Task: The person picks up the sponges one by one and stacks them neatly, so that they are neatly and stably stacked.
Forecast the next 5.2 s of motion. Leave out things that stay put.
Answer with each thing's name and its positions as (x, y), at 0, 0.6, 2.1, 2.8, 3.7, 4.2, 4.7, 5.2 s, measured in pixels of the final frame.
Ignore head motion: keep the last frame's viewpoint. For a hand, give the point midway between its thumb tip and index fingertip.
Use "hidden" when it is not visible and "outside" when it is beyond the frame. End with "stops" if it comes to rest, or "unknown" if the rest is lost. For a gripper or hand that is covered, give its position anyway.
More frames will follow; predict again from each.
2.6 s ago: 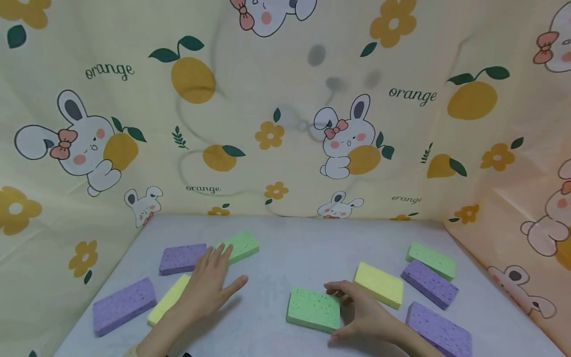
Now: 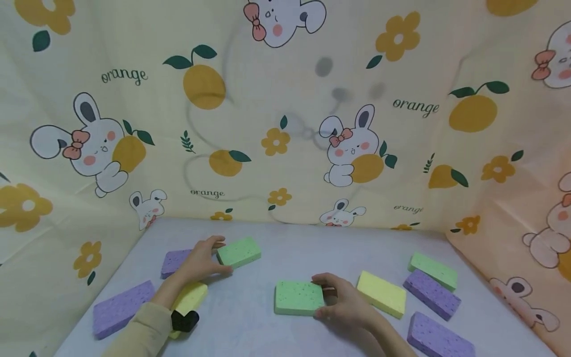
green sponge: (299, 297) (300, 297) (300, 297) (300, 299) (301, 310) stops
green sponge: (238, 253) (239, 253) (241, 251) (290, 270) (302, 290) stops
left hand: (233, 252) (234, 253) (235, 251) (280, 267) (293, 285) stops

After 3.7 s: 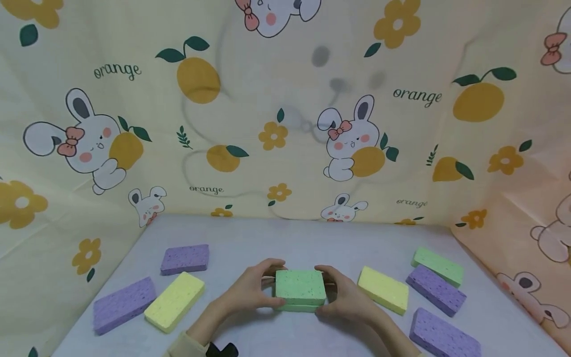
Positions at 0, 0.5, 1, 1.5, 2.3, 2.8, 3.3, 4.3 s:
right hand: (321, 288) (320, 288) (320, 289) (319, 290) (359, 282) (392, 279) (390, 285) (389, 287)

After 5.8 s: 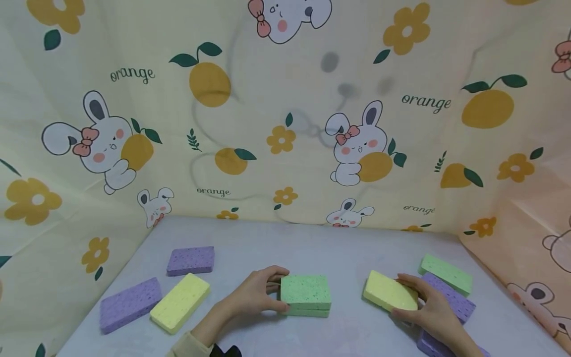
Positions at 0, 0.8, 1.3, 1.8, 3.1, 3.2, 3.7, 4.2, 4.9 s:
green sponge: (306, 292) (306, 292) (306, 292) (305, 292) (304, 306) stops
yellow sponge: (391, 294) (391, 293) (384, 295) (376, 291) (306, 283) stops
right hand: (398, 290) (399, 290) (392, 290) (384, 288) (315, 281) stops

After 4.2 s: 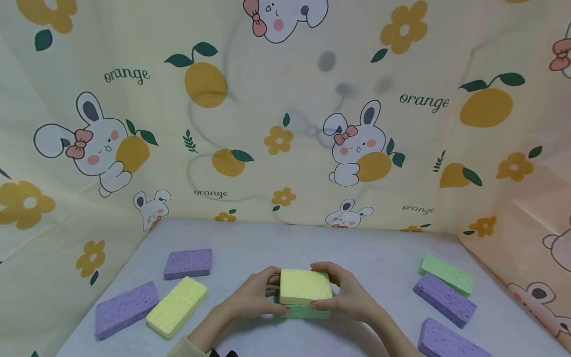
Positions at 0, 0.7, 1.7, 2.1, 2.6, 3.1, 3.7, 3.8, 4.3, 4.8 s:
yellow sponge: (177, 306) (177, 306) (177, 306) (180, 306) (181, 306) (184, 308) (187, 308) (188, 309) (189, 309) (190, 305)
left hand: (294, 291) (290, 290) (191, 285) (194, 288) (197, 292) (199, 296) (202, 299) (202, 299) (204, 299) (205, 294)

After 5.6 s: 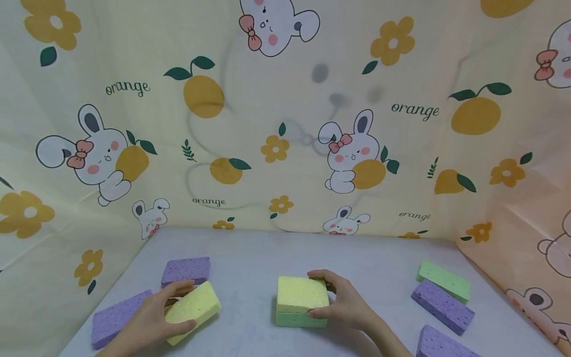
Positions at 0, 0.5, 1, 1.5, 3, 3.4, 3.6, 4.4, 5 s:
yellow sponge: (302, 295) (303, 295) (302, 294) (302, 294) (301, 309) stops
yellow sponge: (191, 311) (193, 311) (199, 311) (253, 283) (304, 286) stops
left hand: (204, 301) (206, 300) (212, 299) (263, 279) (298, 278) stops
right hand: (313, 292) (313, 292) (313, 292) (314, 290) (315, 286) (314, 287) (315, 287) (313, 289) (363, 299)

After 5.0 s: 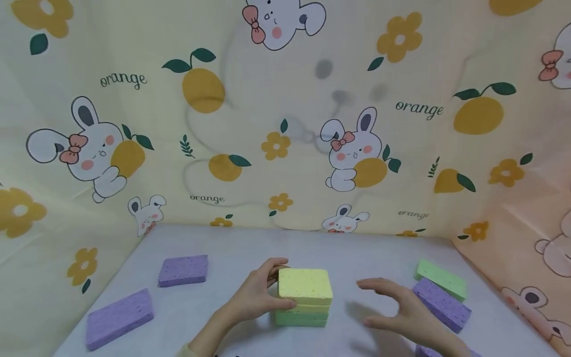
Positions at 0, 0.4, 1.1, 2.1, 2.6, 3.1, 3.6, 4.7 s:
yellow sponge: (305, 286) (305, 286) (305, 285) (304, 286) (304, 285) (305, 285) (305, 285) (295, 293)
purple sponge: (430, 351) (430, 351) (441, 346) (434, 342) (422, 328) (400, 320) (387, 305) (316, 277)
right hand: (364, 299) (439, 324) (441, 339) (431, 326) (415, 312) (393, 304) (380, 289) (314, 266)

